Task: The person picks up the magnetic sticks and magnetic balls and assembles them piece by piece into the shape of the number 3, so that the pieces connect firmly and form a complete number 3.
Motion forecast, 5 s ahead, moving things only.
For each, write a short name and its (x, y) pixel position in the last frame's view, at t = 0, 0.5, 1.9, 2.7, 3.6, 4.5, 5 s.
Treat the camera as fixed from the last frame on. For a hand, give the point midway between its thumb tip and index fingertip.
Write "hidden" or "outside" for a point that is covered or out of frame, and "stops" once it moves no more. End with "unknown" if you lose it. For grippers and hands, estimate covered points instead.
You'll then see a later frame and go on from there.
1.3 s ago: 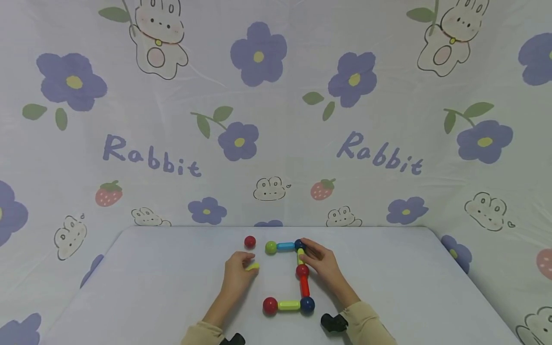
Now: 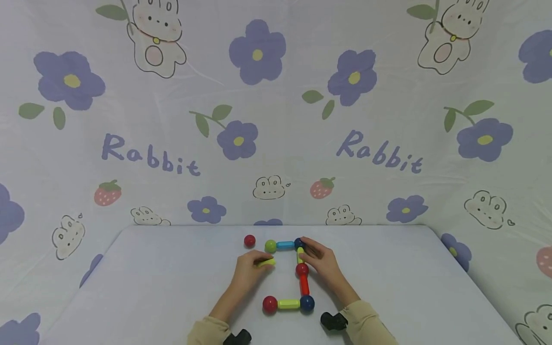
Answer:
yellow-green magnetic stick: (267, 263) (275, 265) (286, 270) stops
left hand: (277, 253) (285, 256) (296, 260) (284, 241) (262, 231) (260, 236) (262, 242)

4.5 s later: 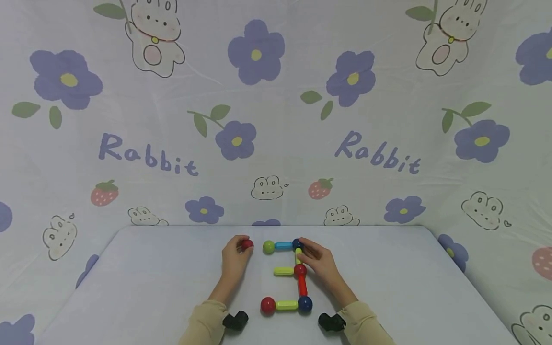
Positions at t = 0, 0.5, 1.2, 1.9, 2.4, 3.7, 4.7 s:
red magnetic ball: (248, 244) (251, 251) (262, 262) (267, 269) stops
left hand: (258, 236) (260, 242) (271, 254) (277, 259) (281, 262) (282, 263) (267, 241)

